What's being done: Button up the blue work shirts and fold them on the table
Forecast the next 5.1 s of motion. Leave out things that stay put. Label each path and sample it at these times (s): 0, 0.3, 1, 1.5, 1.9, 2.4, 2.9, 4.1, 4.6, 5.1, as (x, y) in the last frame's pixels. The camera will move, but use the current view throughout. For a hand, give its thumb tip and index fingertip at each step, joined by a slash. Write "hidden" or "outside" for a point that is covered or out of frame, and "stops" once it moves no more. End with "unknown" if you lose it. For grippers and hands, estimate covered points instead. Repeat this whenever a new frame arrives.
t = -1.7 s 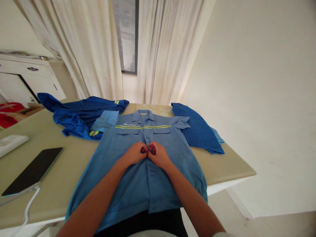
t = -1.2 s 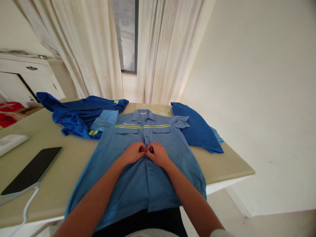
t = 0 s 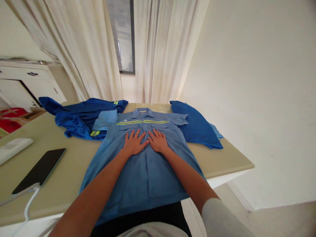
left hand: (148, 141)/(145, 133) (144, 139)/(146, 138) (150, 159)/(149, 157) (151, 162)/(152, 160) (152, 162)/(155, 158) (150, 161)/(156, 156) (150, 160)/(152, 160) (148, 164)/(149, 163) (151, 168)/(150, 163) (150, 165)/(150, 162)
right hand: (148, 138)/(148, 132) (151, 135)/(151, 132) (152, 166)/(154, 162) (155, 160)/(157, 162) (156, 160)/(156, 164) (155, 161)/(154, 161) (154, 163)/(153, 162) (153, 165)/(152, 165) (153, 162)/(152, 163) (154, 160)/(152, 162)

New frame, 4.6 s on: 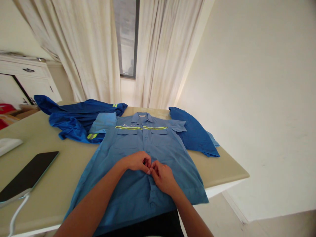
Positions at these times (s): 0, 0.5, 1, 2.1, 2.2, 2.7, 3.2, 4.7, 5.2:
light blue work shirt: (144, 162) (144, 161) (143, 161) (145, 167) (145, 167) (143, 160) (144, 155) (146, 159) (153, 151)
left hand: (150, 175)/(149, 170) (148, 172)/(148, 169) (152, 171)/(149, 170) (118, 160)/(116, 156) (111, 138)/(111, 136) (96, 131)/(88, 128) (113, 127)/(117, 123) (107, 126)/(104, 127) (120, 112)/(121, 116)
right hand: (152, 169)/(151, 170) (153, 167)/(151, 169) (153, 163)/(153, 166) (161, 184)/(158, 166) (161, 146)/(161, 140) (156, 134)/(158, 130) (154, 124)/(157, 119) (133, 136)/(132, 128) (132, 139)/(131, 131)

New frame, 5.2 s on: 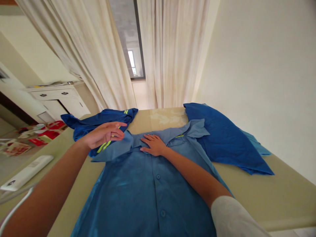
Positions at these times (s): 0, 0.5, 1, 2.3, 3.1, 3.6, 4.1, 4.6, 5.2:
light blue work shirt: (154, 179) (154, 181) (154, 180) (154, 179) (152, 176) (151, 178) (152, 179) (155, 181) (151, 163)
left hand: (120, 124)/(124, 126) (124, 157)/(123, 149) (112, 160)/(118, 150) (117, 151)/(117, 145) (187, 147)/(184, 139) (187, 152)/(189, 150) (170, 136)/(167, 133) (128, 137)/(125, 140) (127, 119)/(124, 114)
right hand: (140, 149)/(140, 139) (139, 141)/(139, 139) (135, 134)/(135, 138) (199, 131)/(206, 131) (190, 131)/(190, 125) (180, 140)/(180, 136) (191, 146)/(189, 148) (184, 131)/(186, 136) (178, 114)/(183, 111)

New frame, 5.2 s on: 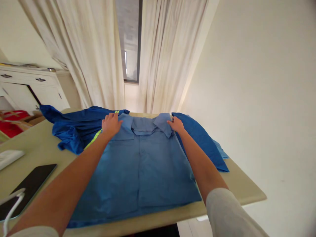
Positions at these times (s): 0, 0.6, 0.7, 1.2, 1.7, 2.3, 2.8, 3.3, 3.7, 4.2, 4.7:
light blue work shirt: (139, 163) (138, 173) (138, 185) (143, 144) (140, 153) (135, 185) (135, 181) (134, 183) (133, 186) (155, 186) (188, 191)
left hand: (122, 119)/(119, 114) outside/(98, 209) outside/(89, 235) (100, 133)/(100, 125) (98, 164)/(95, 160) (93, 163)/(92, 159) (95, 160)/(91, 157) (91, 164)/(95, 172) (102, 157)/(104, 162) (122, 168)/(120, 165) (150, 171)/(150, 168)
right hand: (168, 121)/(172, 119) (189, 220)/(180, 197) (201, 231)/(187, 215) (188, 131)/(188, 123) (182, 160)/(186, 156) (182, 160)/(184, 158) (181, 155)/(185, 158) (175, 159)/(179, 164) (174, 156)/(173, 157) (201, 158)/(194, 154) (225, 155)/(220, 154)

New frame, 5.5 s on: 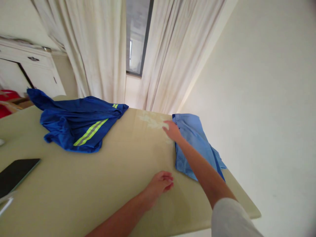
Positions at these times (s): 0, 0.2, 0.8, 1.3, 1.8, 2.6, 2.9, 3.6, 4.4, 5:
dark blue work shirt with reflective stripes: (79, 122) (79, 122) (94, 127) (126, 146) (114, 132) (148, 143) (145, 167) (152, 174) (148, 162) (148, 155)
left hand: (171, 177)/(171, 172) (123, 151)/(124, 144) (117, 151)/(120, 150) unknown
right hand: (164, 128)/(165, 123) (147, 157)/(145, 150) (149, 155)/(149, 146) (155, 152)/(157, 143) (167, 129)/(166, 128) (190, 109)/(185, 112) (169, 145)/(168, 143) (204, 135)/(203, 133) outside/(141, 216) (193, 165)/(189, 167)

